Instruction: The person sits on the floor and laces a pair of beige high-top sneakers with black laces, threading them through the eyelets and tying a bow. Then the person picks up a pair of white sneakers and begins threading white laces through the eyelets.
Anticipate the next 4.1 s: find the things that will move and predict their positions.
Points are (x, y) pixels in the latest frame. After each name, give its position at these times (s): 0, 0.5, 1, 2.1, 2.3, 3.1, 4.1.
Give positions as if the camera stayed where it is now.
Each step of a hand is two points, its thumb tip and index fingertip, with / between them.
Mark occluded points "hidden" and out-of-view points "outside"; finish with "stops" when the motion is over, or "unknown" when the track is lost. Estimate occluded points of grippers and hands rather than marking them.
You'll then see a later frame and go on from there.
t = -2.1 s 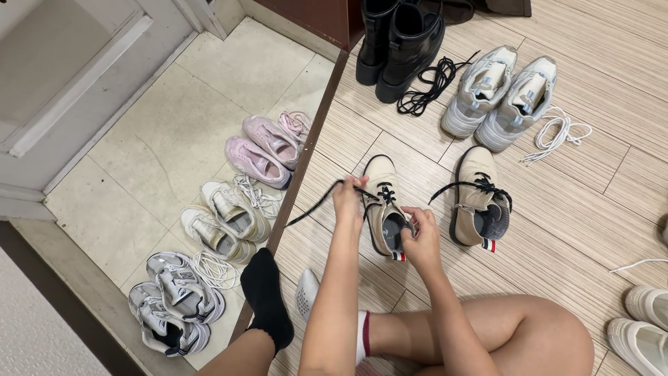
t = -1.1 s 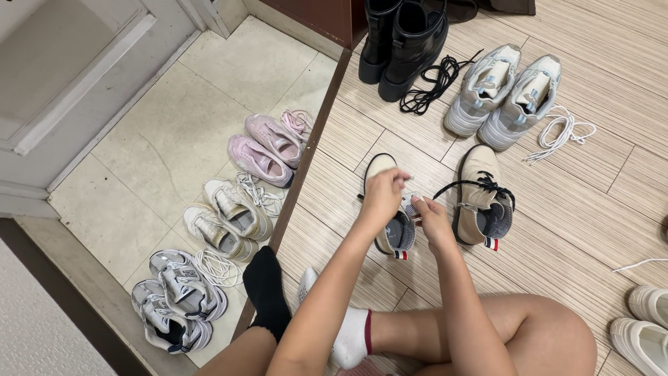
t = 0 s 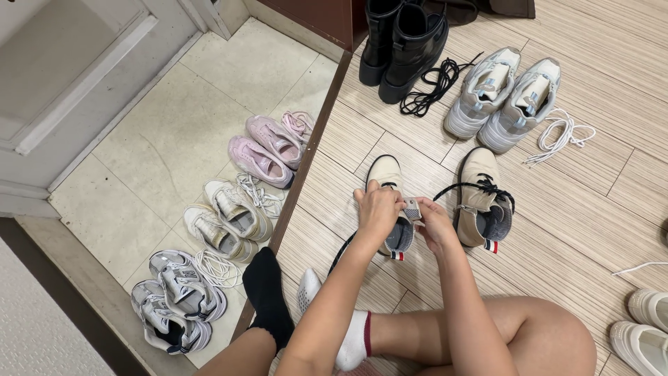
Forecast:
black shoelace: (389, 188) (395, 196) (402, 199) (394, 199) (391, 199) stops
left hand: (406, 205)/(401, 207) (397, 210)/(374, 194) (381, 222)/(376, 219) (384, 226)/(390, 214) (378, 227)/(384, 214) (383, 215)/(380, 211) (381, 211)/(384, 212)
right hand: (417, 203)/(409, 204) (435, 190)/(432, 192) (562, 152)/(555, 157) (411, 208)/(419, 200) (402, 223)/(401, 211) (401, 227)/(404, 212) (392, 198)/(388, 190)

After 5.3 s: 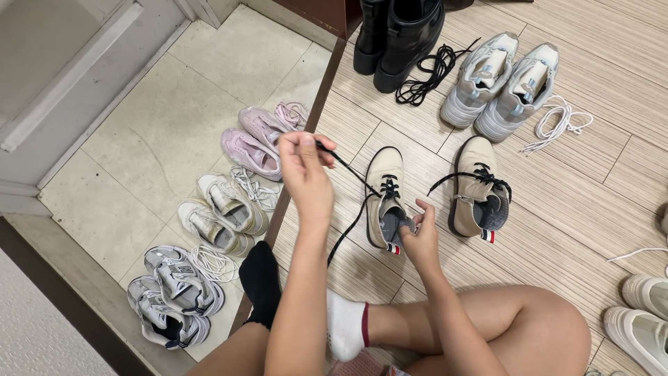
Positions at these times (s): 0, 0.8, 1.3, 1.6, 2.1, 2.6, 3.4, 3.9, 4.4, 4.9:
black shoelace: (376, 190) (378, 192) (378, 193) (378, 192) (381, 190) (394, 190) (385, 182) (381, 180) (392, 193) (400, 195)
left hand: (305, 133)/(313, 139) (363, 200)/(365, 196) (361, 192)/(345, 204) (353, 166)/(352, 181) (376, 155)/(383, 136) (397, 189)/(398, 186) (396, 198)/(394, 199) (402, 200)/(398, 199) (389, 219)/(367, 198) (375, 219)/(372, 214)
right hand: (406, 229)/(418, 203) (401, 227)/(406, 202) (405, 200)/(405, 201) (407, 199)/(405, 202) (408, 199)/(406, 202) (408, 199)/(404, 204) (409, 198)/(404, 203) (413, 196)/(405, 199) (433, 186)/(428, 191) (539, 170)/(531, 172)

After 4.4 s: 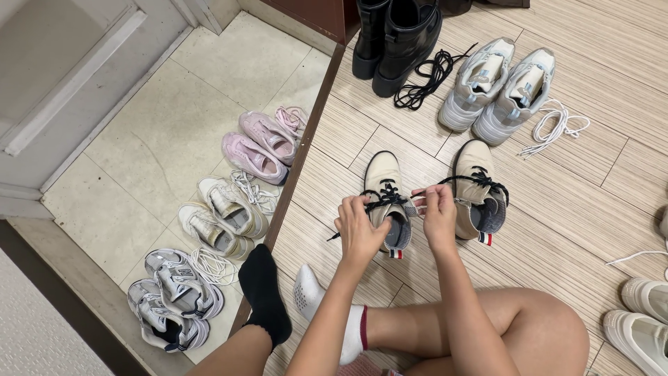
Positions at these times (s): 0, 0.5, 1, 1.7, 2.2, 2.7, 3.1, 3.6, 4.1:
left hand: (388, 221)/(366, 201) (374, 221)/(370, 217) (378, 221)/(370, 224) (374, 225)/(370, 210) (378, 227)/(369, 210) (386, 252)/(359, 227) (390, 231)/(361, 209) (396, 233)/(366, 213) (374, 198)/(382, 199)
right hand: (431, 188)/(426, 193) (535, 172)/(528, 175) (484, 189)/(486, 188) (406, 229)/(403, 218) (403, 229)/(400, 218) (395, 231)/(394, 227) (402, 217)/(400, 224) (409, 222)/(407, 230) (416, 189)/(411, 197)

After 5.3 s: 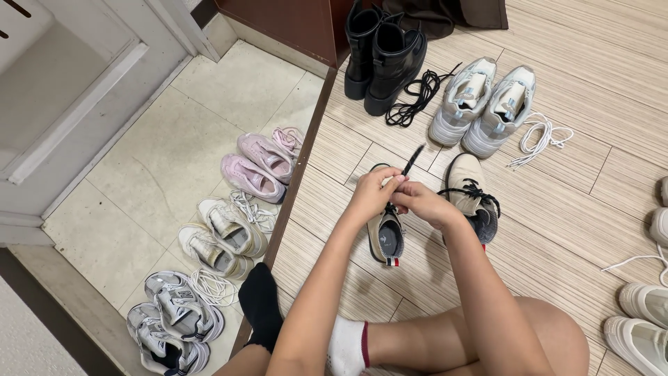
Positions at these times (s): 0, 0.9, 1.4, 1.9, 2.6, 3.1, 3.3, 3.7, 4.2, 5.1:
black shoelace: (397, 191) (387, 197) (383, 198) (384, 205) (386, 206) (387, 204) (388, 205) (393, 202) (394, 199) (388, 204)
left hand: (401, 177)/(400, 174) (387, 195)/(390, 189) (359, 186)/(359, 180) (338, 215)/(337, 208) (377, 212)/(371, 216) (371, 212)/(365, 221) (366, 204)/(365, 216) (386, 185)/(393, 194) (393, 192)/(396, 189) (385, 202)/(385, 194)
right hand: (393, 196)/(391, 201) (396, 195)/(396, 188) (409, 196)/(408, 196) (420, 214)/(419, 214) (409, 213)/(405, 217) (418, 212)/(412, 219) (428, 198)/(419, 204) (408, 185)/(404, 187) (397, 195)/(393, 190) (394, 207)/(392, 198)

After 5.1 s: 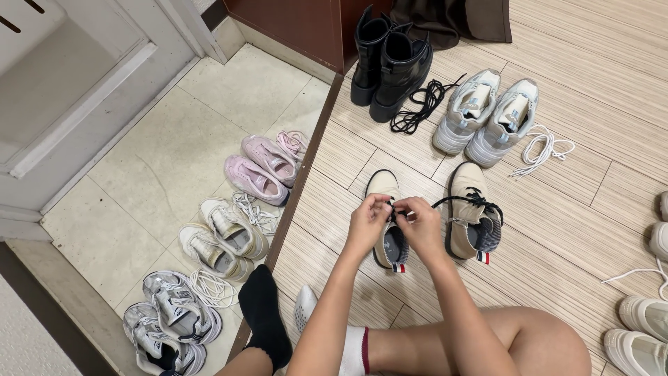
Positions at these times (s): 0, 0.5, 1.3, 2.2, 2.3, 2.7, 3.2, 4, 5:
beige high-top sneaker: (387, 220) (387, 220) (387, 217) (340, 204) stops
beige high-top sneaker: (473, 212) (473, 212) (473, 212) (400, 228) (395, 230) (393, 226) (393, 231) stops
black shoelace: (394, 210) (394, 211) (342, 199) stops
black shoelace: (474, 200) (474, 200) (474, 200) (474, 200) (474, 200) (474, 200) (398, 222) (403, 221) (413, 207)
left hand: (389, 209)/(390, 200) (385, 210)/(388, 207) (388, 241)/(379, 224) (332, 217)/(325, 201) (346, 214)/(345, 203) (393, 230)/(389, 222) (396, 225)/(398, 221) (356, 196)/(368, 198) (414, 185)/(424, 188)
right hand: (398, 214)/(396, 204) (400, 213)/(403, 210) (442, 239)/(449, 229) (413, 269)/(415, 260) (406, 276)/(405, 264) (390, 273)/(403, 256) (404, 231)/(406, 228) (488, 213)/(479, 224) (410, 210)/(404, 218)

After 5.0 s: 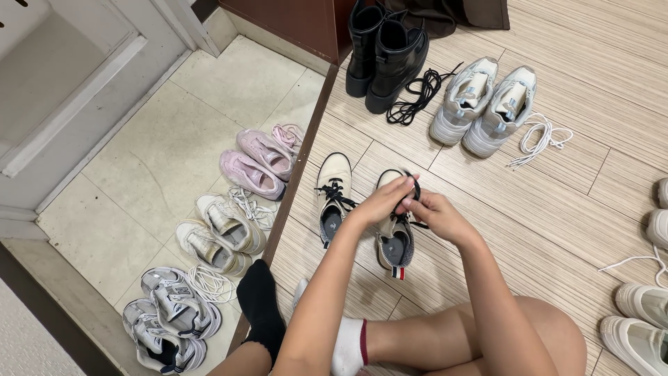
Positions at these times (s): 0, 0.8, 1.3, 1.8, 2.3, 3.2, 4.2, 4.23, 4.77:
black shoelace: (409, 201) (405, 209) (402, 205) (399, 206) (395, 214) stops
left hand: (410, 178)/(420, 181) (391, 204)/(404, 196) (397, 204)/(396, 199) (376, 200)/(372, 198) (332, 199)/(328, 197) (374, 238)/(377, 228) (379, 233)/(381, 231) (379, 233)/(380, 231) (368, 239)/(366, 233)
right hand: (406, 204)/(401, 212) (418, 213)/(417, 209) (411, 202)/(411, 198) (427, 204)/(426, 201) (444, 223)/(443, 225) (414, 252)/(413, 235) (399, 200)/(410, 198) (403, 200)/(413, 196) (365, 238)/(372, 233)

